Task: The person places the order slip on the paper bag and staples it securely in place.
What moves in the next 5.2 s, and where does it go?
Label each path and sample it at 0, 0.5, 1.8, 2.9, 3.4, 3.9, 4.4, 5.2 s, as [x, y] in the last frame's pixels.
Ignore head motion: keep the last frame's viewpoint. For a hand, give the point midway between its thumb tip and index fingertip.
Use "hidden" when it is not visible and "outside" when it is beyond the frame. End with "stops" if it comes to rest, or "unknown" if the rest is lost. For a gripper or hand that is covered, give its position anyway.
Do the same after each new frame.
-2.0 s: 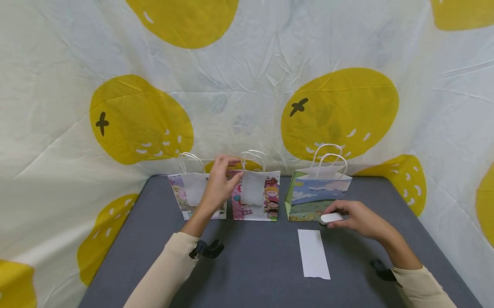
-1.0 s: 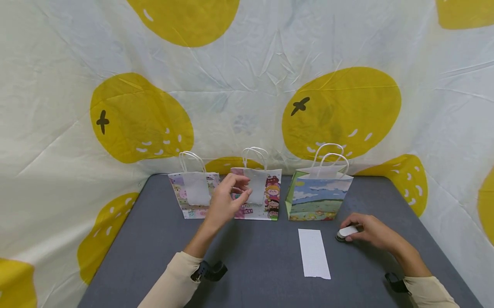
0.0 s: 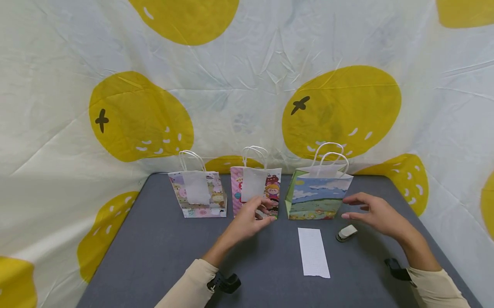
white paper order slip: [313, 252] [313, 252] [313, 252] [313, 253] [312, 252] [313, 232] [318, 213] [322, 201]
left hand: [279, 213] [287, 223] [306, 233] [311, 238] [309, 240] [309, 222] [315, 206] [321, 191]
right hand: [349, 209] [356, 191] [349, 173] [343, 175] [341, 176] [338, 177] [335, 179] [332, 182]

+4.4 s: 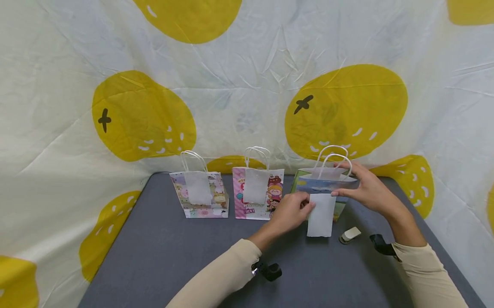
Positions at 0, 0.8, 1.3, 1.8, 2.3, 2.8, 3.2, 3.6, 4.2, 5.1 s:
white paper order slip: [321, 215] [325, 203] [324, 194] stops
left hand: [318, 207] [324, 193] [321, 183] [320, 175] [323, 178] stops
right hand: [339, 180] [336, 184] [338, 182] [338, 181] [337, 184] [337, 186] [336, 184] [337, 185] [337, 185] [356, 208]

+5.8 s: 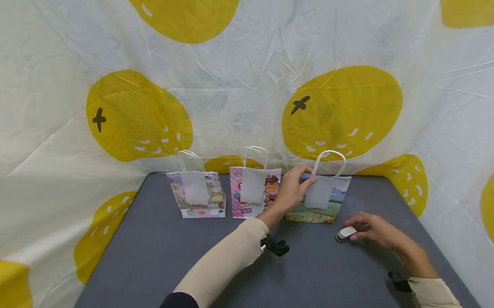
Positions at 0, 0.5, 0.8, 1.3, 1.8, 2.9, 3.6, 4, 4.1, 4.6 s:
small white stapler: [346, 234] [347, 234] [347, 234] [346, 226] [354, 213] [366, 163] [343, 157] [335, 165] [332, 169] [327, 175]
right hand: [353, 233] [350, 235] [352, 237] [352, 228] [358, 213] [373, 161] [350, 154] [343, 161] [339, 164] [333, 172]

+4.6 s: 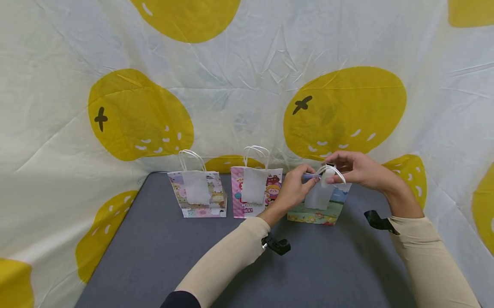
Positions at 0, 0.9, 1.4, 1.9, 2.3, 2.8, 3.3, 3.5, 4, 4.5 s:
right hand: [334, 173] [334, 172] [330, 175] [337, 170] [329, 182] stops

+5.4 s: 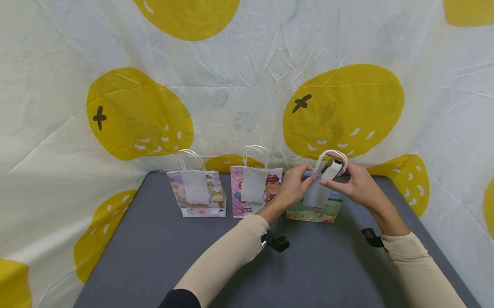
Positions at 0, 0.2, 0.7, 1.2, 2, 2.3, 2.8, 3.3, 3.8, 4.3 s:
small white stapler: [332, 170] [337, 169] [350, 165] [368, 174] [350, 222] [347, 231] [343, 239] stops
right hand: [331, 170] [335, 170] [349, 168] [370, 176] [353, 224] [349, 235] [348, 240] [346, 242] stops

